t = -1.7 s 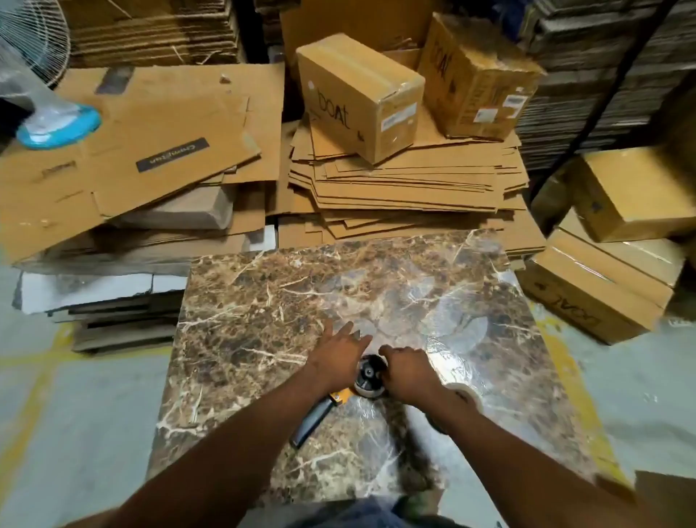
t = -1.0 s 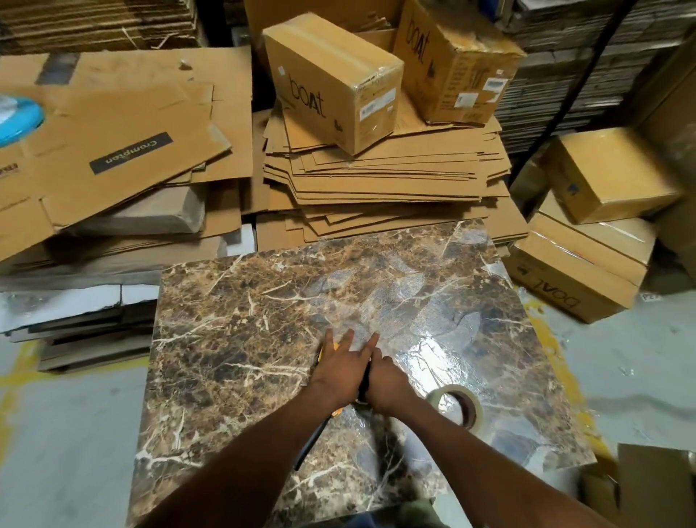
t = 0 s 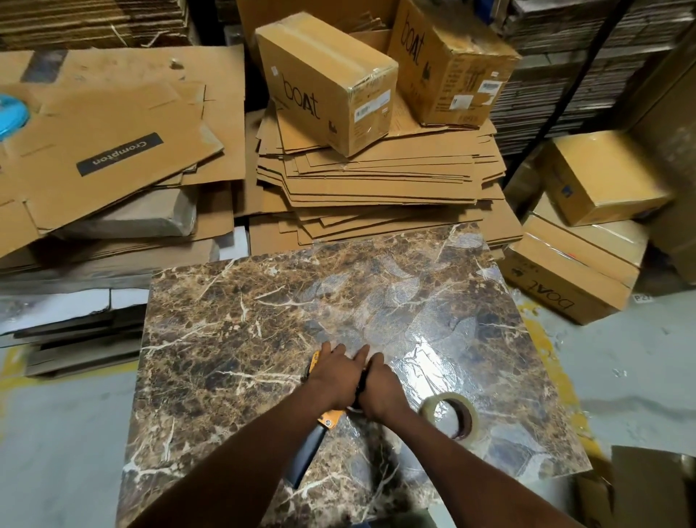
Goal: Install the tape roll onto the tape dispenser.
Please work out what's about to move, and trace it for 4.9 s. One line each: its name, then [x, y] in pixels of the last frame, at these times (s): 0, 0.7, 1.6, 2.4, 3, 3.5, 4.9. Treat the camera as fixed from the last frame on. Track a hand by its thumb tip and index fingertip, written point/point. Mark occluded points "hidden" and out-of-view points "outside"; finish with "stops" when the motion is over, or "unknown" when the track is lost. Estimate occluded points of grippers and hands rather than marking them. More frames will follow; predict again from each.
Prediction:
full roll of clear tape: [447, 419] [447, 419] [447, 419] [447, 419] [447, 419] [458, 423] [360, 389]
empty cardboard tape core: [358, 396] [360, 391] [358, 391] [402, 372] hidden hidden hidden
left hand: [360, 391]/[360, 337] [355, 381]/[359, 332] [353, 376]/[362, 319] [412, 356]/[397, 302] [435, 380]/[430, 375] [446, 409]/[444, 365] [352, 375]/[315, 307]
right hand: [349, 394]/[371, 366] [358, 382]/[380, 332] [353, 371]/[378, 321] [408, 356]/[429, 316] [434, 383]/[449, 340] [471, 411]/[466, 382] [366, 369]/[377, 320]

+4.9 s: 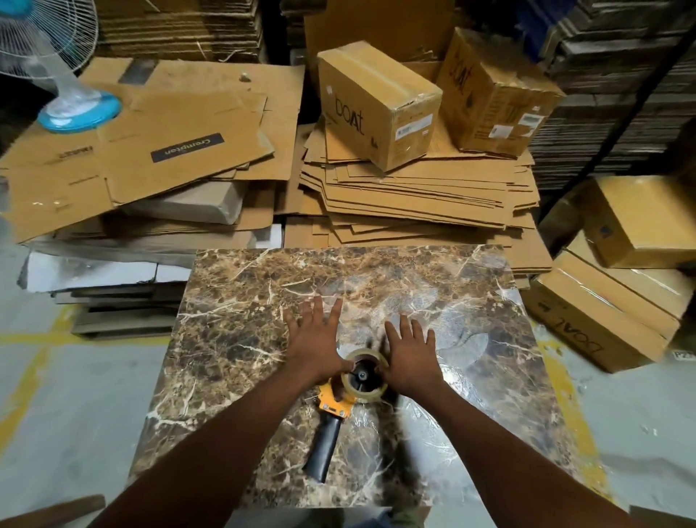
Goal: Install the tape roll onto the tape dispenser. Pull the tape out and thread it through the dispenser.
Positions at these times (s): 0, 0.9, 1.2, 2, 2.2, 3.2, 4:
left hand: [360, 362]/[335, 295] [348, 384]/[364, 339] [348, 387]/[366, 340] [344, 384]/[361, 343] [345, 385]/[361, 343] [318, 367]/[307, 349] [317, 371]/[328, 360]
right hand: [374, 360]/[390, 317] [381, 390]/[373, 343] [379, 391]/[372, 341] [372, 390]/[366, 342] [371, 390]/[367, 342] [369, 384]/[381, 351] [383, 380]/[386, 369]

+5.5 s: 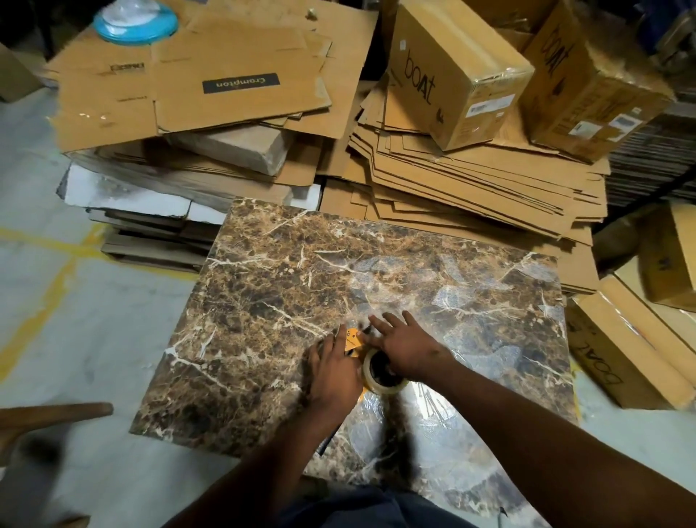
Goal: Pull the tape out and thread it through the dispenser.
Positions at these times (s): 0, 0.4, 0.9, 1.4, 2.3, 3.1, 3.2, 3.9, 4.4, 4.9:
orange and black tape dispenser: [357, 386] [356, 388] [350, 384] [345, 380] [340, 376] [341, 375] [345, 375] [356, 377] stops
left hand: [359, 364]/[357, 372] [358, 366]/[354, 374] [340, 360]/[339, 369] [304, 356]/[302, 364] [333, 302]/[335, 299] [332, 332]/[310, 334] [335, 342]/[315, 345] [354, 359]/[336, 315] [371, 339]/[356, 313] [385, 333]/[370, 332]
right hand: [387, 365]/[361, 329] [380, 357]/[361, 328] [379, 360]/[361, 328] [379, 365]/[361, 328] [339, 311]/[349, 319] [354, 312]/[365, 314] [356, 311]/[367, 314] [376, 320]/[382, 327] [384, 325]/[390, 335] [371, 374]/[374, 392]

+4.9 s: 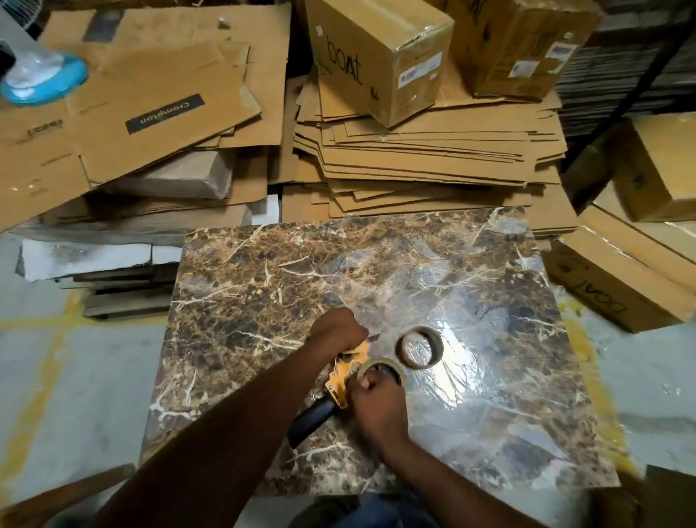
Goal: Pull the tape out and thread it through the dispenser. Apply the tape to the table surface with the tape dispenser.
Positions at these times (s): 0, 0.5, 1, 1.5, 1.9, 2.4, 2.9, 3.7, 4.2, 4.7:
orange and black tape dispenser: [340, 384] [345, 382] [342, 345] [323, 335] [325, 325] [327, 325] [328, 324] [340, 343] [374, 391] [390, 413]
full roll of clear tape: [381, 375] [384, 383] [353, 316] [309, 318] [313, 306] [319, 306] [319, 306] [328, 323] [362, 368] [378, 390]
left hand: [364, 331]/[349, 334] [347, 316]/[345, 326] [307, 296]/[310, 306] [288, 294]/[290, 296] [304, 289]/[308, 273] [281, 293]/[294, 277] [292, 299]/[300, 279] [304, 298]/[301, 278] [316, 315]/[300, 279] [329, 316]/[297, 278]
right hand: [352, 380]/[360, 398] [304, 400]/[311, 407] [330, 374]/[332, 368] [335, 360]/[339, 358] [333, 349]/[341, 352] [332, 348]/[342, 356] [333, 349]/[343, 356] [347, 370]/[357, 372] [381, 421]/[389, 423] [397, 443]/[404, 447]

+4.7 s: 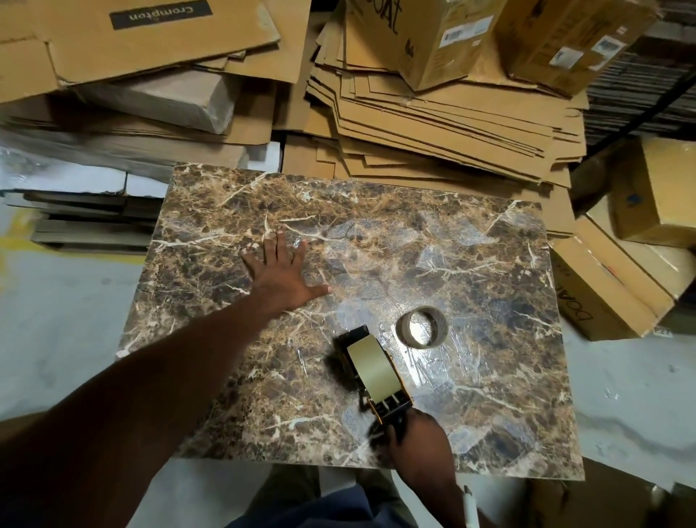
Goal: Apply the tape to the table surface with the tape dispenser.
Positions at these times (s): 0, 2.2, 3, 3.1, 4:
orange and black tape dispenser: [383, 392] [430, 459] [417, 413] [403, 391] [342, 337]
full roll of clear tape: [373, 367] [419, 436] [406, 365] [395, 340] [339, 299]
left hand: [331, 283]/[301, 237] [357, 344]/[330, 286] [379, 339]/[376, 349] [367, 315]/[373, 335] [330, 314]/[319, 299]
right hand: [388, 422]/[392, 427] [444, 500]/[470, 492] [430, 450]/[450, 461] [413, 429]/[442, 439] [359, 355]/[373, 354]

